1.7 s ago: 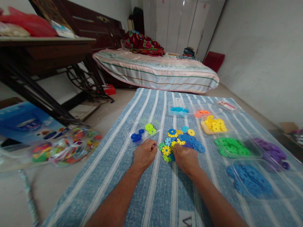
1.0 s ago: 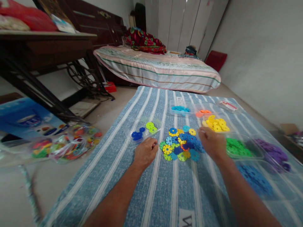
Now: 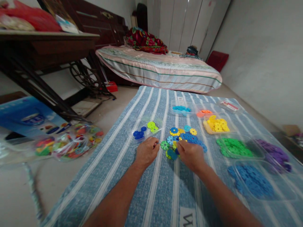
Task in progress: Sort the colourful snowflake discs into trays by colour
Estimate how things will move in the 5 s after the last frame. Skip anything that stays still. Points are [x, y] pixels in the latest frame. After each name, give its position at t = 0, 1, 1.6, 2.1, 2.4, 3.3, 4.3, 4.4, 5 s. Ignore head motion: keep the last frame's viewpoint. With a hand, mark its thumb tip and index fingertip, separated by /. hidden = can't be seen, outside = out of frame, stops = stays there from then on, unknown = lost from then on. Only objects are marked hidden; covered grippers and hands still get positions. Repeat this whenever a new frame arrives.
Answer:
green snowflake disc: [164, 145] [163, 143] [221, 137] hidden hidden hidden hidden hidden hidden
light blue snowflake disc: hidden hidden [172, 154] [172, 154] [172, 154] [186, 107] hidden hidden hidden
lime green snowflake disc: [169, 155] [169, 155] [169, 155] [169, 155] [169, 155] [169, 155] [171, 156] [172, 156] [154, 125]
left hand: [158, 144]/[158, 145] [157, 144]/[159, 144] [159, 144]/[159, 146] [165, 149]/[165, 149] [164, 150]/[165, 149] [163, 150]/[164, 151] [171, 160]/[170, 154] [171, 161]/[170, 155] [152, 125]/[153, 126]
right hand: [180, 143]/[181, 148] [167, 143]/[166, 142] [227, 136]/[225, 138] [180, 158]/[176, 151] [175, 157]/[170, 153] [189, 104]/[190, 105] [192, 153]/[189, 153] stops

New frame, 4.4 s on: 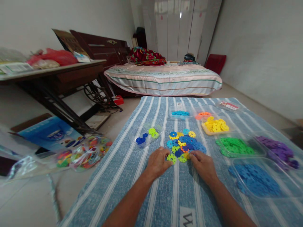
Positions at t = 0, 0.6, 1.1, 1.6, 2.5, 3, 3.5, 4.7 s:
lime green snowflake disc: [172, 159] [153, 131] [154, 130] [154, 130] [154, 130] [154, 130] hidden hidden
dark blue snowflake disc: [178, 153] [178, 153] [178, 153] [179, 152] [179, 150] [179, 149] [153, 136] hidden
left hand: [171, 163]/[170, 158] [151, 131]/[152, 132] [150, 129]/[151, 131] [178, 154]/[176, 154] [180, 153]/[180, 150] [179, 155]/[180, 152] [153, 137]/[153, 138] [186, 151]/[185, 151]

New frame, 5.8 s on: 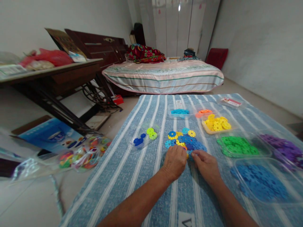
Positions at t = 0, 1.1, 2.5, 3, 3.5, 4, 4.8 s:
orange snowflake disc: [184, 152] [184, 152] [183, 154] [200, 105] hidden hidden hidden
yellow snowflake disc: hidden hidden hidden [184, 156] [184, 156] [185, 156] [200, 130]
left hand: [183, 155]/[184, 156] [142, 134]/[144, 135] [182, 152]/[182, 153] [198, 108]/[198, 106] [180, 135]/[181, 138] [185, 158]/[183, 158] [197, 131]/[198, 131]
right hand: [192, 154]/[191, 156] [193, 155]/[192, 156] [201, 149]/[199, 150] stops

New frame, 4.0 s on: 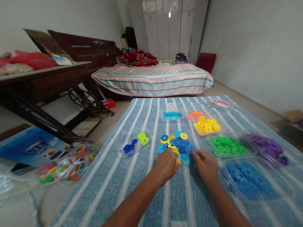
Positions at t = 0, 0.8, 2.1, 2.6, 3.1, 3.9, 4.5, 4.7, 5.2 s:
yellow snowflake disc: [178, 161] [191, 134] hidden hidden hidden hidden hidden hidden hidden
light blue snowflake disc: [185, 158] [185, 158] [185, 158] [185, 158] [184, 159] [187, 151] hidden hidden hidden
left hand: [179, 164]/[176, 163] [189, 135]/[190, 134] unknown
right hand: [194, 152]/[192, 154] [193, 152]/[191, 153] [192, 156]/[190, 154] [187, 161]/[188, 157] [185, 164]/[186, 158] [184, 153]/[188, 159] [180, 123]/[180, 125] [189, 141]/[189, 143] [189, 161]/[189, 160]

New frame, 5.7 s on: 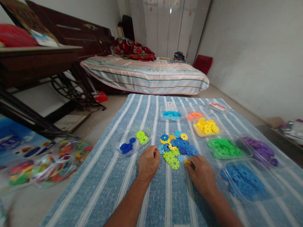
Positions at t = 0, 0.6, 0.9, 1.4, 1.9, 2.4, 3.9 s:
light blue snowflake disc: [181, 158] [181, 158] [181, 158] [181, 158] [180, 159] [176, 110] hidden
blue snowflake disc: hidden hidden hidden hidden hidden [195, 154] [225, 166]
right hand: [188, 163]/[188, 164] [191, 149]/[189, 149] [187, 158]/[184, 159] [183, 161]/[182, 157] [184, 161]/[183, 162] [180, 110]/[180, 109] [233, 165]/[234, 164]

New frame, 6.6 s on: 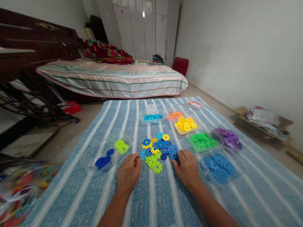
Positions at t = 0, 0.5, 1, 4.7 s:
blue snowflake disc: [174, 153] [165, 148] [161, 138] hidden
right hand: [174, 159]/[176, 157] [165, 152]/[168, 150] [162, 140]/[166, 139] [158, 183]/[151, 180]

